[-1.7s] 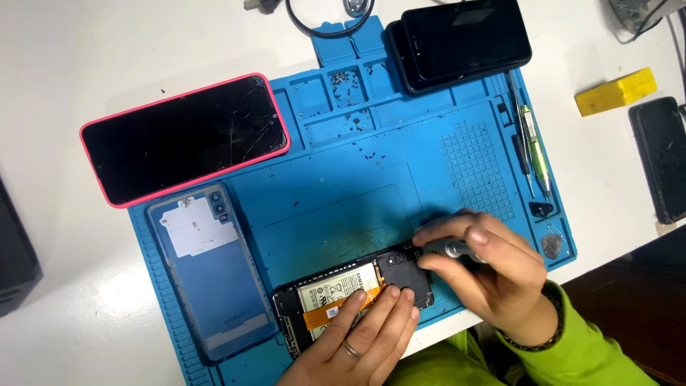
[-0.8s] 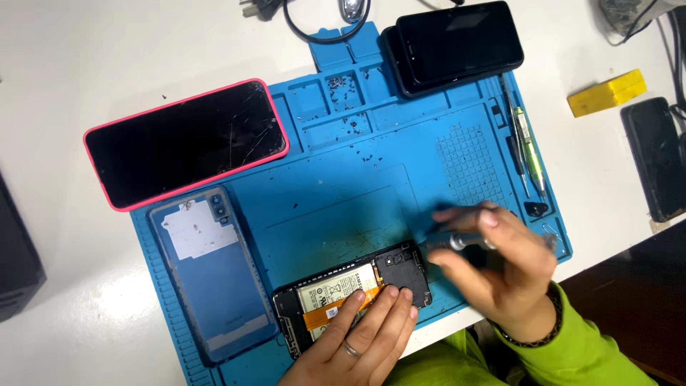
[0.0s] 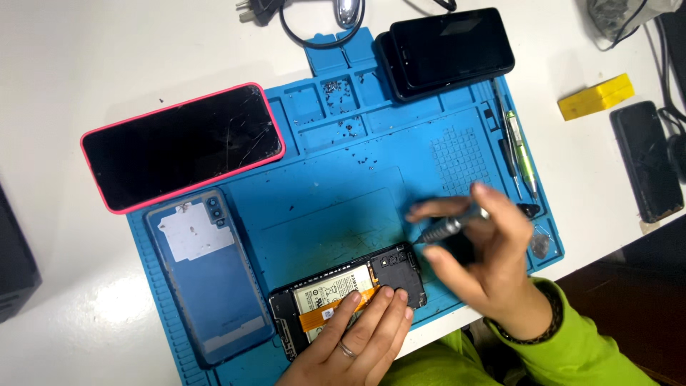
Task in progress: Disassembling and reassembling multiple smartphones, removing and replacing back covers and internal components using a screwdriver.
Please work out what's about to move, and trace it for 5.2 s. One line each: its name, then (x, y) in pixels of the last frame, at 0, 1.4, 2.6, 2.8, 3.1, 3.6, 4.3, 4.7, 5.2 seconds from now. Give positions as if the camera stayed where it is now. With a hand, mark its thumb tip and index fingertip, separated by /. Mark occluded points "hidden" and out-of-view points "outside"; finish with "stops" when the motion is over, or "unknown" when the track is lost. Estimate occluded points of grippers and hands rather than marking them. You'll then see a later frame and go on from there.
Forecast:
silver precision screwdriver: (448, 226) (436, 246) (452, 230) (448, 230) (453, 231) (474, 214) (500, 177) (505, 170) (485, 187)
right hand: (417, 250)/(477, 194) (437, 256)/(464, 225) (418, 248)/(486, 202) (418, 250)/(476, 204) (419, 251)/(482, 204) (454, 206)/(499, 208) (467, 195)/(534, 138) (477, 181)/(552, 138) (451, 204)/(523, 158)

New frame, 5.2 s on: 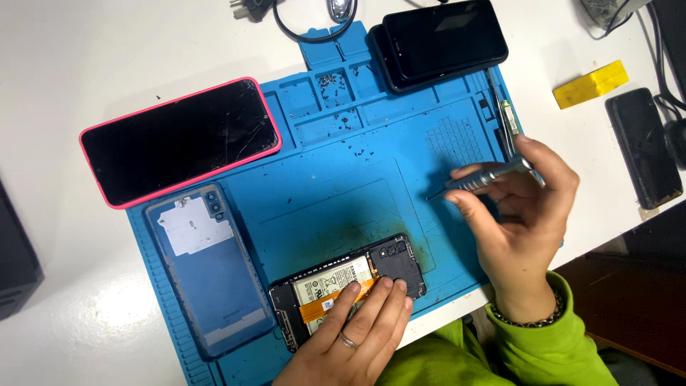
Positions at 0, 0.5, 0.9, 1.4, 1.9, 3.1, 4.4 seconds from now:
silver precision screwdriver: (480, 179) (436, 208) (418, 206) (416, 205) (411, 234) (389, 252) (417, 242)
left hand: (401, 339)/(411, 301) (395, 342)/(410, 300) (393, 341)/(410, 300) (392, 344)/(409, 300) stops
right hand: (448, 197)/(516, 149) (420, 233)/(462, 164) (403, 231)/(439, 161) (397, 230)/(435, 163) (392, 260)/(441, 198) (390, 265)/(401, 233) (399, 258)/(441, 233)

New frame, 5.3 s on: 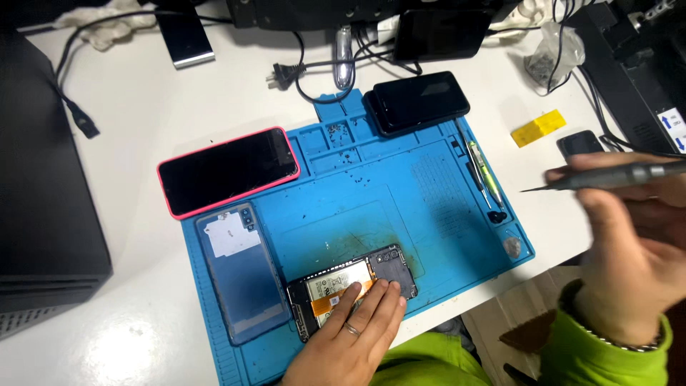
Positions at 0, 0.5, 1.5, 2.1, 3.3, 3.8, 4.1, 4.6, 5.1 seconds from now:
silver precision screwdriver: (611, 177) (552, 184) (444, 219) stops
smartphone with white battery and orange ribbon: (352, 289) (360, 291) (371, 263) (402, 270) (387, 296) (370, 310) (379, 309) (390, 316) (352, 299)
blue phone back cover: (242, 272) (242, 272) (242, 272) (242, 272) (240, 275) (336, 296) (372, 303) (394, 309) (317, 264)
left hand: (390, 346)/(406, 302) outside/(431, 343) (414, 294)/(402, 232) (417, 324)/(393, 247) (204, 289)/(180, 253) (324, 329)/(319, 297) (377, 357)/(369, 346) (433, 370)/(402, 289) (314, 332)/(317, 276)
right hand: (580, 186)/(605, 170) (521, 193)/(641, 151) (406, 325)/(401, 251) (402, 335)/(395, 255) (408, 350)/(371, 284) (398, 372)/(355, 291) (396, 380)/(366, 299) (381, 369)/(380, 309) (394, 334)/(374, 278)

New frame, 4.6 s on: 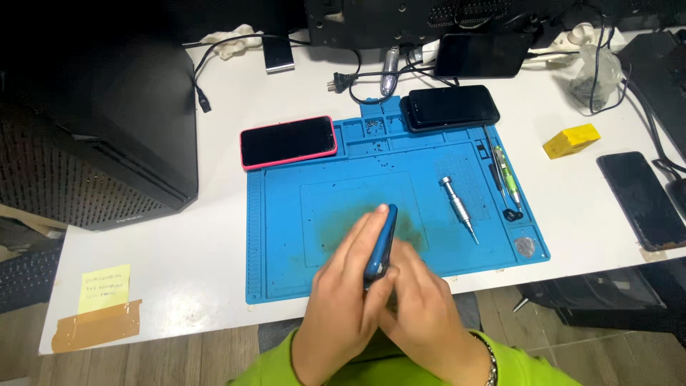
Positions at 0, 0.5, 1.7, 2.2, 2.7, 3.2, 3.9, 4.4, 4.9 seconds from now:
smartphone with white battery and orange ribbon: (379, 249) (355, 238) (363, 247) (376, 261) (378, 257) (357, 240) (521, 120) (525, 119) (524, 115)
blue phone back cover: (383, 240) (332, 202) (363, 233) (377, 256) (378, 251) (355, 228) hidden hidden hidden
left hand: (394, 268)/(382, 209) (316, 228)/(328, 201) (355, 244)/(366, 222) (360, 267)/(378, 245) (372, 264)/(377, 243) (356, 255)/(354, 252) (372, 253)/(383, 240) (369, 257)/(383, 256) (368, 276)/(381, 273)
right hand: (365, 288)/(374, 244) (384, 272)/(379, 231) (392, 265)/(386, 232) (399, 265)/(396, 243) (393, 261)/(391, 225) (370, 257)/(367, 251) (506, 136)/(544, 110) (508, 135)/(539, 111) (505, 130)/(537, 106)

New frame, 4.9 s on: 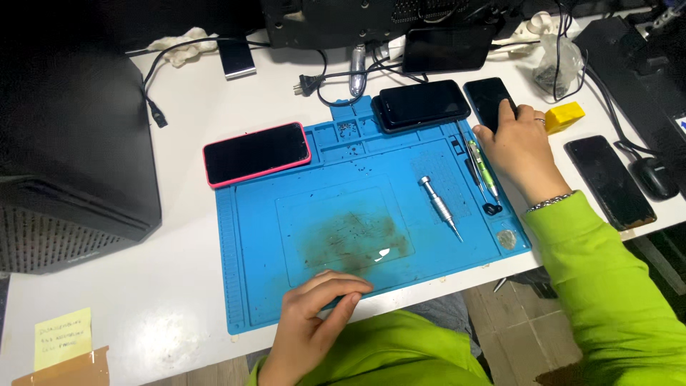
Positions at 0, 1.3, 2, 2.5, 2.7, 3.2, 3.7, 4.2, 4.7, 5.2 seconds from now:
black Motorola smartphone: (423, 103) (418, 213) (349, 257) (374, 269) (350, 284) (302, 275) (282, 271) (306, 273) (318, 275) (298, 268)
black phone back cover: hidden hidden (349, 257) (373, 269) hidden hidden hidden (303, 281) (315, 280) (295, 272)
thin metal prying pick: (507, 239) (507, 239) (507, 239) (507, 239) (505, 239) (501, 240) (511, 236) (391, 289) (345, 289) (336, 297)
left hand: (358, 293)/(372, 289) (366, 298)/(341, 237) (345, 298)/(325, 251) (378, 290)/(349, 234) (354, 288)/(347, 243) (330, 277)/(327, 251) (267, 301)/(303, 244) (346, 301)/(303, 244) (356, 300)/(304, 251) (327, 289)/(285, 241)
right hand: (477, 124)/(505, 98) (420, 269)/(451, 121) (372, 276)/(411, 202) (390, 306)/(404, 230) (493, 250)/(488, 225) (507, 249)/(508, 243) (507, 246)/(520, 246) (408, 272)/(406, 268) (363, 288)/(352, 278) (349, 293)/(348, 288)

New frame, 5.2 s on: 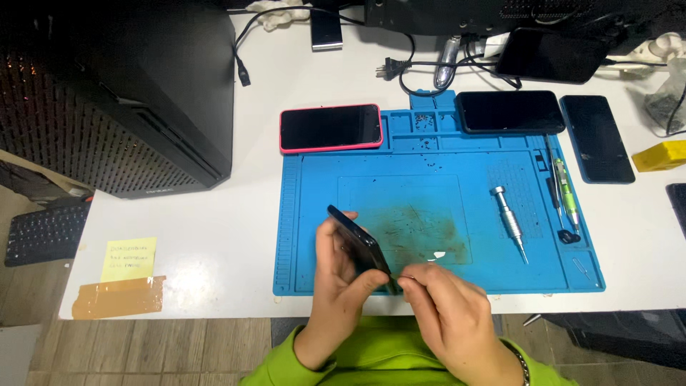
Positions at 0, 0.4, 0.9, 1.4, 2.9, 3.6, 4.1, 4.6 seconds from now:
black Motorola smartphone: (361, 247) (353, 243) (357, 244) (362, 245) (468, 220) stops
black phone back cover: (358, 250) (349, 245) hidden hidden (349, 205) (321, 215) (326, 202) (323, 196)
thin metal prying pick: (396, 284) (422, 270) (453, 253) (589, 258) (578, 263) stops
left hand: (389, 274)/(351, 218) (385, 257)/(345, 211) (370, 259)/(358, 205) (375, 260)/(359, 204) (373, 232)/(361, 173) (322, 261)/(294, 208) (321, 251)/(324, 233) (307, 231)/(300, 236)
right hand: (409, 284)/(406, 279) (390, 303)/(398, 306) (465, 274)/(457, 256) (595, 263)/(599, 249) (458, 292)/(458, 210) (452, 291)/(454, 211) (456, 295)/(453, 215) (456, 290)/(454, 210)

